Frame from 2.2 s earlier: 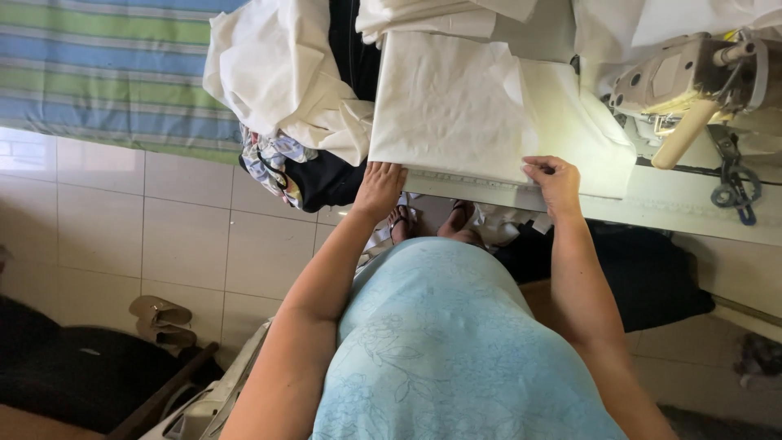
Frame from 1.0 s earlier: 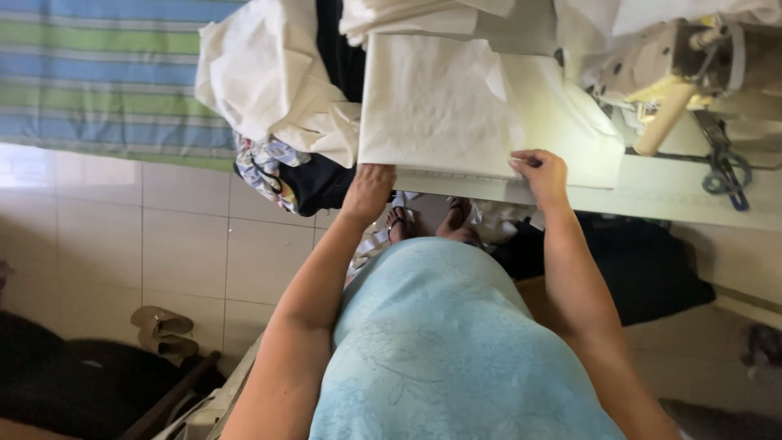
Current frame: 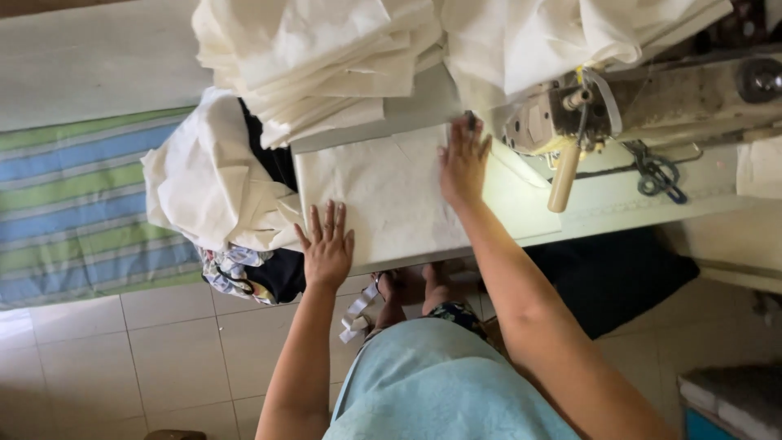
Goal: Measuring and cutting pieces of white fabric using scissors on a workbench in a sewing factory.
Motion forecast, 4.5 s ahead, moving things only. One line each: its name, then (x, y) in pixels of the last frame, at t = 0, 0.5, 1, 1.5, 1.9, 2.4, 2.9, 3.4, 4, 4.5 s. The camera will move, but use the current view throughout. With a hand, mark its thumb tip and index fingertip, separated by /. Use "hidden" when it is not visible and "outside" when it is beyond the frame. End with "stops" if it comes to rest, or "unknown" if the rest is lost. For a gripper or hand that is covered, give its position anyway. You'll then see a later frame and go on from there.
folded white fabric piece: (397, 199) (397, 199) (397, 199) (397, 199) (397, 199) (388, 196) (384, 201) (385, 205) (379, 203) (377, 211)
large scissors with dark handles: (653, 170) (653, 170) (648, 168) (603, 247) (498, 309) (471, 284) (465, 272) (462, 247) (460, 209) (544, 268)
left hand: (351, 232)/(342, 204) (352, 233)/(346, 204) (432, 222)/(435, 195) (428, 224)/(440, 197) (456, 243)/(455, 205) (455, 245)/(451, 207) (453, 256)/(447, 210) (453, 257)/(446, 209) (450, 259)/(445, 210) (487, 211)/(487, 200)
right hand: (439, 154)/(442, 130) (556, 201)/(562, 177) (639, 181)/(643, 172) (590, 269)/(587, 280) (500, 345)/(500, 345) (463, 321)/(472, 327) (452, 304)/(467, 314) (456, 273)/(467, 287) (455, 231)/(465, 246) (526, 301)/(537, 304)

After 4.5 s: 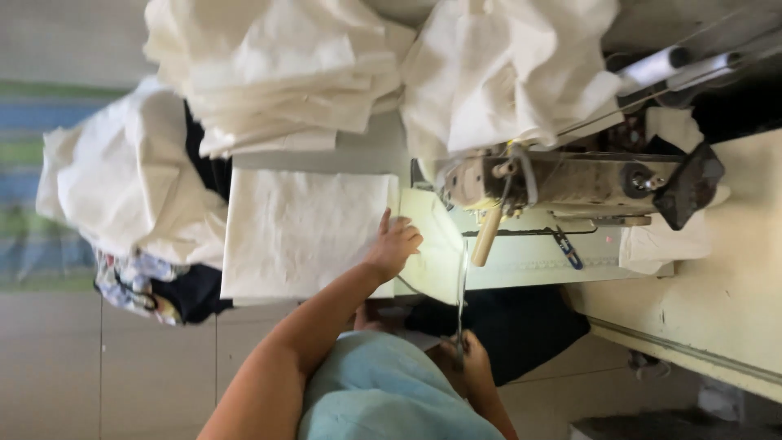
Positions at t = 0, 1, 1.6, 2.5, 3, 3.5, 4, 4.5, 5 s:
folded white fabric piece: (312, 235) (349, 209) (363, 202) (359, 205) (356, 208) (356, 210) (356, 211) (355, 215) (357, 217)
large scissors with dark handles: (461, 312) (431, 305) (412, 341) (393, 320) (389, 318) (393, 316) (390, 315) (384, 311) (387, 307)
left hand: (418, 251)/(419, 240) (377, 248)/(387, 218) (366, 241)/(371, 215) (369, 260)/(379, 234) (382, 270)/(378, 233) (379, 272)/(378, 238) (380, 280)/(375, 241) (379, 286)/(372, 245) (360, 242)/(355, 217)
right hand: (442, 342)/(451, 345) (419, 351)/(429, 341) (421, 376)/(421, 376) (389, 358)/(398, 364) (386, 356)/(396, 360) (391, 351)/(398, 354) (385, 347)/(394, 354) (381, 340)/(390, 350) (382, 340)/(394, 348)

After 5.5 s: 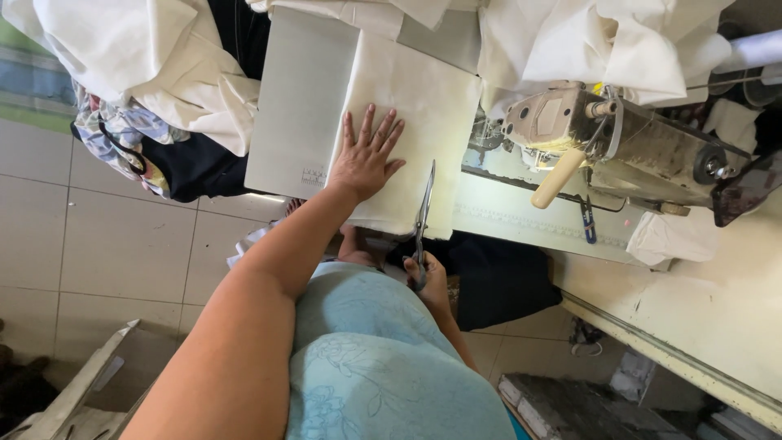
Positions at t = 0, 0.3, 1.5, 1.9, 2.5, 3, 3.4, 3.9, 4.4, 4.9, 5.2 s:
folded white fabric piece: (403, 139) (399, 148) (390, 165) (387, 161) (377, 157) (373, 160) (378, 149) (376, 154) (372, 90) (374, 122) (375, 124)
large scissors with dark handles: (422, 225) (422, 214) (421, 200) (420, 198) (424, 182) (425, 175) (431, 230) (469, 284) (461, 251) (413, 245) (428, 230)
left hand: (405, 161)/(403, 122) (400, 173)/(399, 136) (404, 167)/(406, 129) (405, 151)/(407, 114) (403, 161)/(404, 121) (400, 169)/(400, 130) (407, 159)/(415, 120) (363, 138)/(353, 110) (373, 159)/(395, 132) (387, 170)/(385, 160) (385, 161)/(394, 129)
right hand: (402, 258)/(410, 269) (407, 244)/(410, 258) (405, 231)/(407, 245) (407, 225)/(406, 241) (407, 207)/(408, 224) (408, 201)/(408, 218) (409, 255)/(416, 265) (441, 281)/(442, 283) (443, 273)/(439, 272) (428, 283)/(398, 263) (433, 263)/(407, 262)

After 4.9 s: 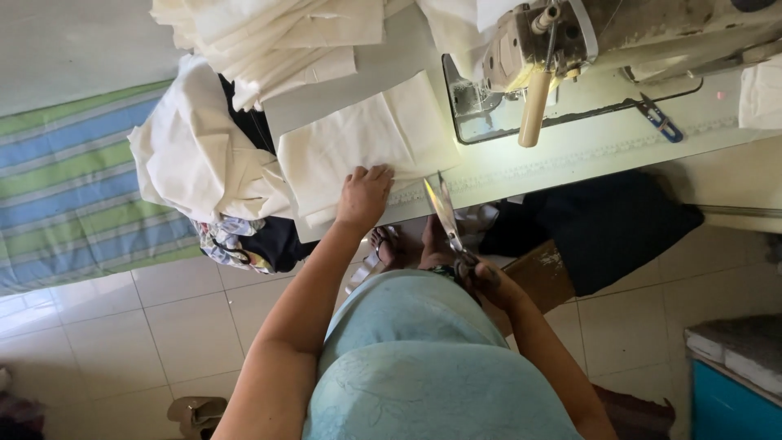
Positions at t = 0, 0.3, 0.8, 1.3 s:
folded white fabric piece: (364, 149) (363, 151) (364, 152) (369, 171)
large scissors with dark handles: (453, 235) (461, 216) (465, 217) (459, 211)
left hand: (393, 183)/(390, 175) (386, 176)/(381, 147) (387, 183)/(385, 152) (392, 202)/(391, 170)
right hand: (478, 265)/(450, 256) (477, 244)/(457, 252) (487, 240)/(470, 250) (483, 225)/(459, 240)

